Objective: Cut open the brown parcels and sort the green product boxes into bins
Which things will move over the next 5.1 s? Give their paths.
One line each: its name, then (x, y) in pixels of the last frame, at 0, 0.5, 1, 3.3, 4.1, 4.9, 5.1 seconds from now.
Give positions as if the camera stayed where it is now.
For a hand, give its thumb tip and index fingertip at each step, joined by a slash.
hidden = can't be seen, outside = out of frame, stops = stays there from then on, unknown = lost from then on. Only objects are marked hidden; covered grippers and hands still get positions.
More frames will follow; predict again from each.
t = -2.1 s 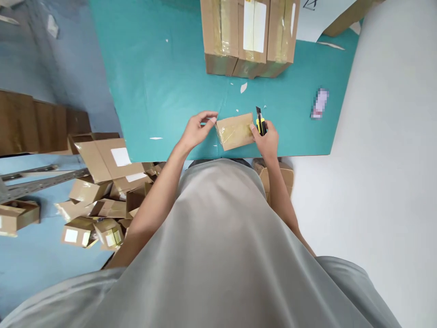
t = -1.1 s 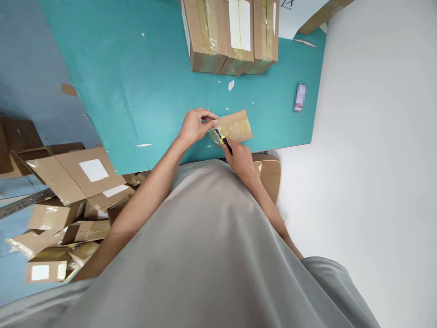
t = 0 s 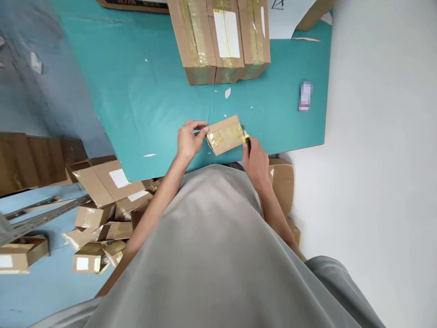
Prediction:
small taped brown cardboard parcel: (225, 135) (253, 127) (251, 123) (203, 132) (213, 130) stops
black and yellow utility knife: (247, 140) (247, 139) (246, 138) (258, 139) stops
left hand: (207, 128)/(209, 124) (242, 140)/(241, 130) (242, 139)/(242, 130) (175, 146)/(177, 141) (202, 149)/(199, 141) (208, 133)/(213, 132) (209, 130)/(213, 130)
right hand: (245, 144)/(244, 138) (247, 141)/(244, 136) (246, 141)/(245, 132) (223, 130)/(222, 127) (232, 108)/(237, 118) (227, 127)/(222, 129) (225, 127)/(220, 128)

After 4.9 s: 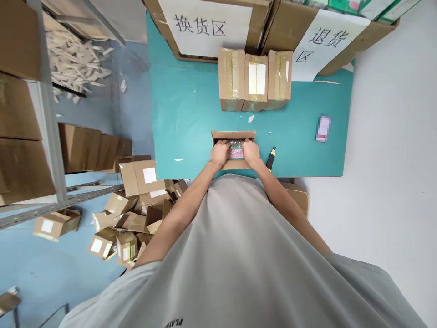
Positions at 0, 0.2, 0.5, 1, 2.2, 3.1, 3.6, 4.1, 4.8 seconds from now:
clear bubble wrap piece: (235, 148) (234, 146) (219, 130) (186, 137) (180, 144) stops
green and pink product box: (235, 153) (235, 153) (235, 153) (235, 153) (235, 150) (235, 133) (227, 131) (220, 129) (247, 131)
left hand: (228, 149)/(233, 149) (229, 147)/(233, 147) (221, 135)/(221, 130) (189, 136)/(188, 133) (221, 153)/(228, 143) (214, 130)/(199, 105) (226, 137)/(221, 127) (213, 128)/(190, 113) (235, 157)/(226, 153)
right hand: (245, 146)/(241, 147) (244, 146)/(239, 146) (225, 132)/(219, 129) (192, 143)/(182, 137) (245, 151)/(241, 145) (243, 149)/(248, 136) (238, 145)/(237, 145) (237, 152)/(243, 145) (248, 101)/(250, 105)

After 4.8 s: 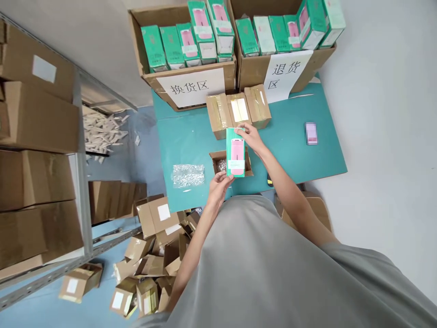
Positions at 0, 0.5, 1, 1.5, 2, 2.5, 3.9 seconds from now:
left hand: (233, 175)/(226, 174) (228, 172)/(223, 171) (227, 169)/(222, 165) (220, 165)/(228, 168) (225, 169)/(223, 169) (229, 171)/(223, 168) (226, 173)/(221, 172)
right hand: (234, 129)/(237, 131) (235, 127)/(234, 131) (235, 132)/(237, 131) (237, 131)/(237, 131) (241, 130)/(239, 132) (242, 133)/(241, 133) (241, 139)/(243, 136)

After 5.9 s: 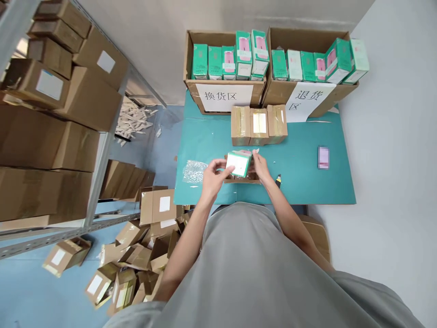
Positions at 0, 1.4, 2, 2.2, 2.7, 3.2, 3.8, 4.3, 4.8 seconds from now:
clear bubble wrap piece: (195, 173) (195, 173) (195, 173) (195, 173) (195, 173) (195, 173) (195, 173) (200, 174) (235, 161)
green and pink product box: (239, 164) (269, 145) (287, 113) (304, 84) (330, 57) stops
left hand: (234, 166)/(226, 162) (269, 164)/(252, 153) (277, 131)/(267, 127) (293, 106)/(284, 102) (321, 74)/(318, 69) (262, 144)/(256, 145) (195, 166)/(187, 164) (201, 175)/(207, 167) (225, 157)/(230, 150)
right hand: (251, 150)/(245, 154) (272, 125)/(254, 132) (288, 129)/(280, 125) (304, 103)/(297, 100) (329, 70)/(327, 72) (315, 99)/(313, 96) (287, 129)/(288, 129) (272, 174)/(274, 173) (244, 170)/(249, 154)

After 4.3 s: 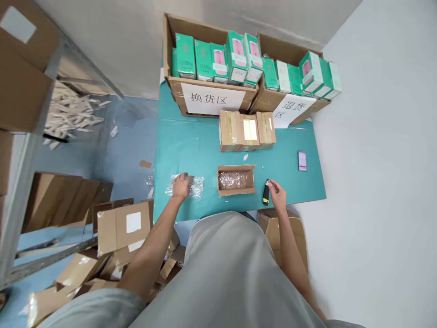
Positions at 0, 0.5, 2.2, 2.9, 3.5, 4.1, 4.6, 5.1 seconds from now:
small taped brown cardboard parcel: (236, 179) (238, 182) (228, 192) outside outside hidden hidden hidden
clear bubble wrap piece: (186, 186) (235, 174) (230, 192) outside outside hidden hidden hidden
left hand: (189, 187)/(193, 177) (224, 169)/(228, 162) (219, 200)/(205, 194) outside outside (230, 189)/(227, 184) (263, 164)/(260, 157) (250, 172)/(247, 166)
right hand: (269, 183)/(268, 181) (246, 183)/(249, 165) (243, 199)/(241, 190) outside (168, 313)/(166, 307) (247, 194)/(244, 189) (255, 144)/(265, 136) (261, 143)/(270, 138)

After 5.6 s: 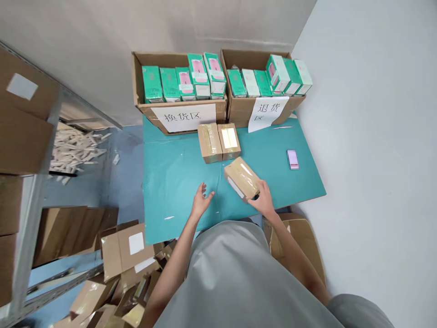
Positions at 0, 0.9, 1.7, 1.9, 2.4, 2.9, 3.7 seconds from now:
brown cardboard parcel with white label: (242, 179) (216, 196) (216, 193) (216, 193) (215, 198) (216, 200) (211, 200)
left hand: (213, 191)/(205, 181) (204, 211)/(202, 199) (196, 205)/(200, 205) (201, 211)/(202, 206) (195, 202)/(195, 202) (201, 216)/(200, 208) (191, 209)/(197, 210)
right hand: (248, 197)/(253, 181) (227, 204)/(230, 196) (236, 197)/(235, 197) (234, 202)/(234, 201) (233, 190)/(234, 192) (234, 203)/(234, 197) (231, 203)/(231, 204)

